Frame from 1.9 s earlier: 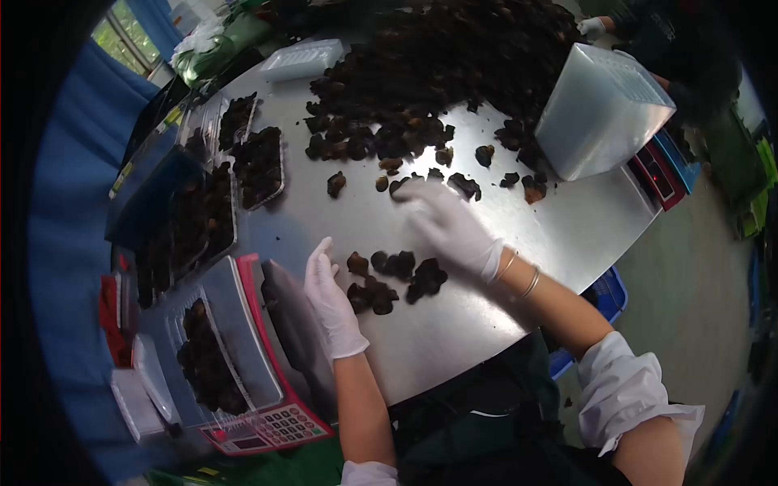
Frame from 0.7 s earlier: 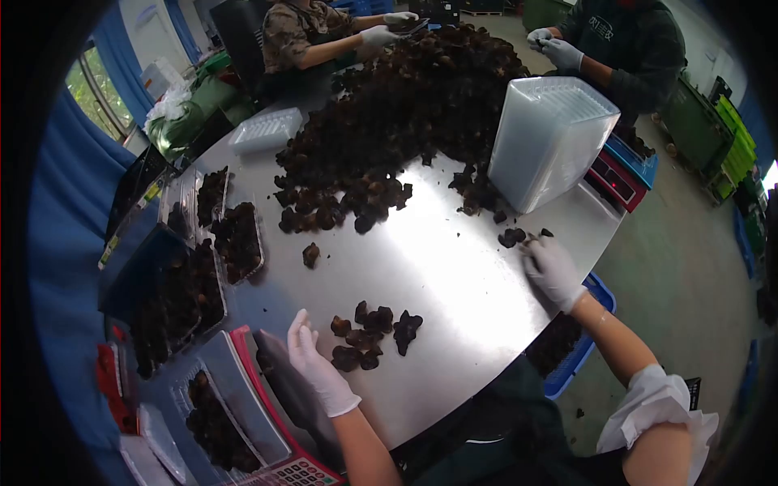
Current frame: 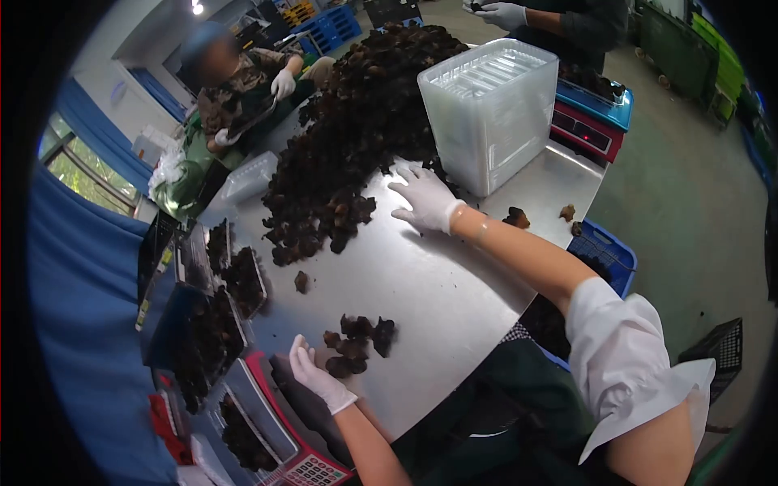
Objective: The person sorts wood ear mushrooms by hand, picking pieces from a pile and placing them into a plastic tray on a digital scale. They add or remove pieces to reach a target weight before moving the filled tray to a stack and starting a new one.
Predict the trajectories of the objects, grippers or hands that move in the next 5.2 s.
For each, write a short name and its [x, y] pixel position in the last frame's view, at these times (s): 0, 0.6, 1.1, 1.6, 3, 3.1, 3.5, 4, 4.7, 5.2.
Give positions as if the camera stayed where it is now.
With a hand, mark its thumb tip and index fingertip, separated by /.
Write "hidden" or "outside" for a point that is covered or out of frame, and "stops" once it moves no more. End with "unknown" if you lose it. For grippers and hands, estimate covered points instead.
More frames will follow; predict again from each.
bunch of mushroom scraps: [442, 183] [583, 220] hidden hidden hidden hidden hidden hidden hidden hidden
left hand: [297, 350]/[298, 336] [302, 345]/[303, 333] [302, 350]/[301, 338] [306, 350]/[305, 339] [346, 345]/[329, 331] [338, 346]/[322, 332] [331, 346]/[320, 334] stops
right hand: [396, 209]/[395, 185] [577, 222]/[580, 212] [366, 274]/[363, 245] [563, 231]/[571, 203] [362, 282]/[351, 250] [365, 326]/[351, 299] [334, 266]/[328, 250] [340, 282]/[329, 286] [379, 303]/[371, 295] [359, 302]/[361, 297]

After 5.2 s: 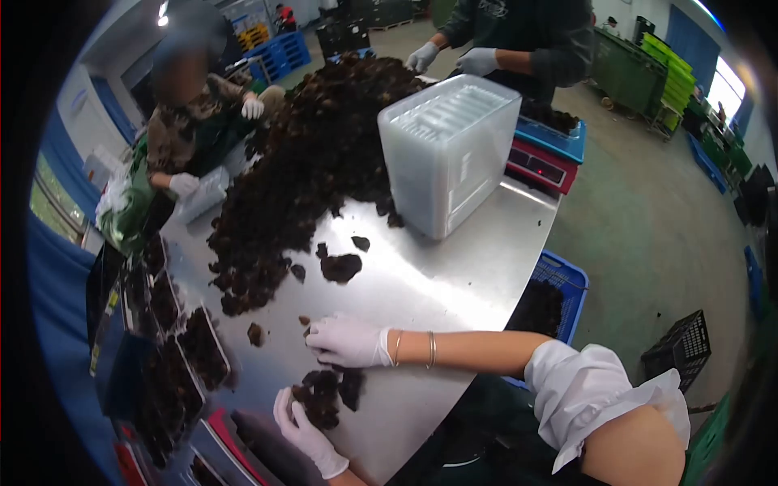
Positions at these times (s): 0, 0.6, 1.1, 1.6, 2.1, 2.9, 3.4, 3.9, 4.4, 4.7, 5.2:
large wood ear mushroom piece: [340, 267] [340, 267] [340, 267] [340, 267] [340, 267] [340, 267] [340, 267] [317, 349] [340, 357] [340, 357] hidden
right hand: [321, 358]/[323, 352] [320, 341]/[323, 339] [337, 315]/[333, 314] [322, 304]/[324, 307] [333, 347]/[331, 343] [431, 320]/[438, 317] [433, 291]/[428, 270] [319, 362]/[304, 342] [286, 239]/[286, 213] [301, 240]/[302, 230] [316, 337]/[308, 326]

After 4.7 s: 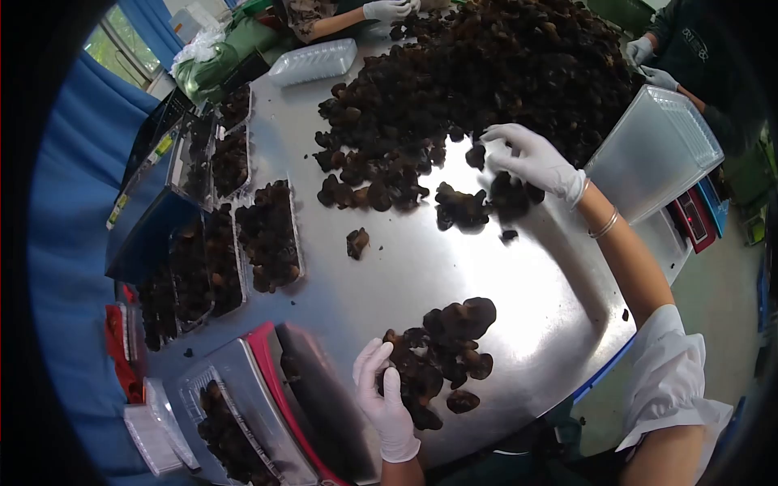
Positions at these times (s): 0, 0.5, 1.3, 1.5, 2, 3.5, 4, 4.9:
small heap of wood ear mushrooms: [438, 358] [438, 358] [438, 358] [426, 369] [442, 359] [442, 359] [424, 388] [408, 387]
left hand: [392, 370]/[388, 346] [391, 367]/[387, 347] [391, 368]/[387, 346] [381, 373]/[373, 350] [385, 395]/[371, 373] [380, 397]/[363, 373] [395, 347]/[386, 320] [411, 432]/[374, 416]
right hand: [491, 159]/[486, 146] [481, 296]/[471, 274] [463, 326]/[447, 276] [433, 403]/[409, 371] [407, 292]/[394, 253] [627, 324]/[631, 313] [411, 392]/[400, 362] [576, 281]/[578, 273]

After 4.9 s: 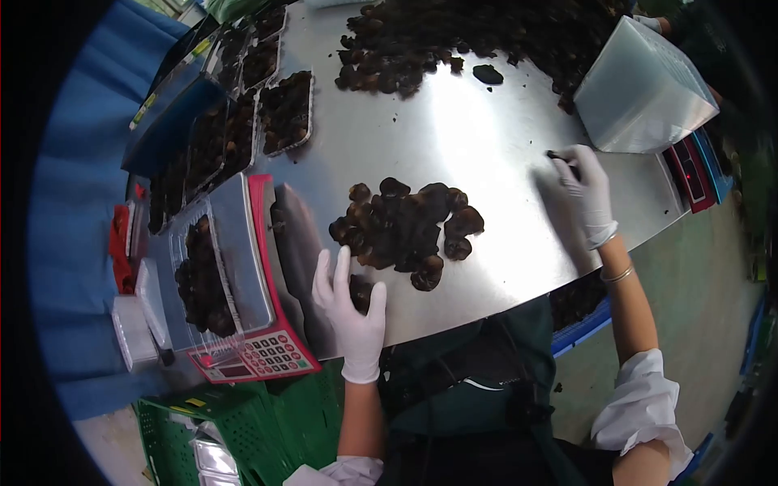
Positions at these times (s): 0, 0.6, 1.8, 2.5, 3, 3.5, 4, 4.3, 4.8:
left hand: [377, 287]/[343, 253] [376, 293]/[370, 283] [380, 266]/[341, 232] [374, 269]/[338, 231] [377, 262]/[338, 233] [374, 260]/[333, 231] [370, 259]/[330, 230] stops
right hand: [556, 163]/[559, 158] [485, 207]/[464, 173] [502, 124]/[525, 98] [390, 46]/[413, 26] [439, 118]/[442, 79] [387, 89]/[393, 59] [440, 139]/[426, 132] [450, 175]/[439, 147] [419, 154]/[415, 137]

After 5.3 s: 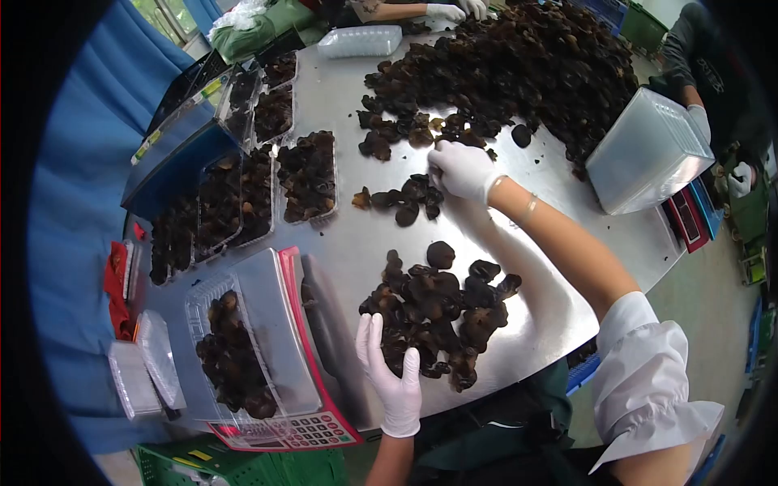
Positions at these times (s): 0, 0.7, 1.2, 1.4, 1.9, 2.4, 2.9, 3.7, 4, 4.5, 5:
small heap of wood ear mushrooms: [438, 312] [438, 312] [438, 312] [438, 312] [438, 312] [430, 298] [407, 305] stops
handful of wood ear mushrooms: hidden hidden hidden hidden hidden [467, 303] [481, 277] [221, 328] [232, 347] stops
small handful of wood ear mushrooms: hidden hidden hidden hidden hidden hidden hidden [207, 298] [215, 285] [419, 258] [461, 269]
left hand: [418, 346]/[376, 318] [413, 347]/[376, 318] [395, 349]/[361, 322] [396, 327]/[374, 298] [443, 379]/[367, 348] [477, 342]/[453, 289] [474, 324]/[448, 271] [236, 418]/[193, 381] [234, 419]/[206, 388] [203, 414]/[190, 394] [423, 356]/[409, 330]
right hand: [439, 175]/[433, 166] [546, 248]/[543, 221] [416, 247]/[408, 237] [471, 268]/[458, 229] [531, 256]/[524, 225] [488, 325]/[468, 297] [499, 312]/[478, 287] [223, 335]/[189, 332] [221, 323]/[190, 311] [427, 298]/[381, 271] [467, 297]/[436, 280]

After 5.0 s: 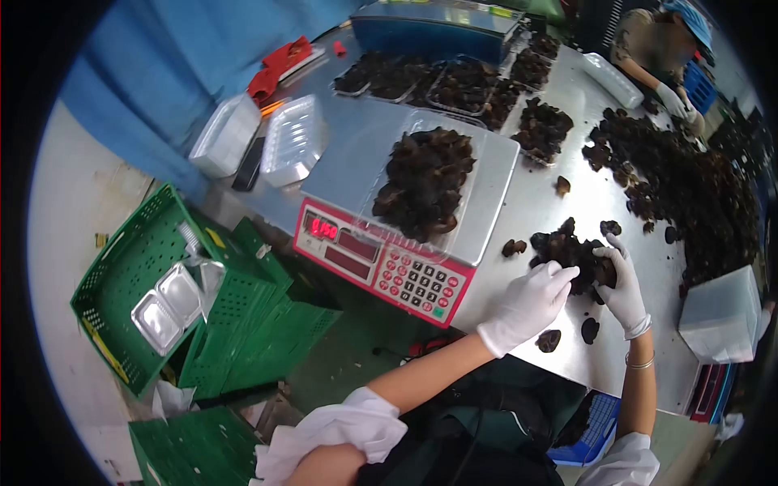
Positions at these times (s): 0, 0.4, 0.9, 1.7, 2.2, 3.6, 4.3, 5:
small heap of wood ear mushrooms: [565, 255] [567, 256] [585, 261] stops
small handful of wood ear mushrooms: [603, 270] [602, 272] [449, 190] [427, 201] [427, 201] hidden hidden hidden
round wood ear mushroom piece: hidden hidden hidden [387, 231] [387, 231] [399, 231] [403, 230] [520, 268]
left hand: [567, 292]/[574, 268] [560, 305]/[567, 271] [551, 297]/[546, 276] [554, 309]/[555, 270] [542, 286]/[550, 260] [471, 341]/[482, 333] [395, 247]/[390, 226] [515, 292]/[511, 264]
right hand: [598, 287]/[595, 259] [593, 276]/[597, 264] [435, 204]/[435, 175] [436, 244]/[417, 227] [469, 258]/[457, 234] [421, 232]/[427, 230] [415, 246]/[428, 233] [517, 287]/[526, 267]

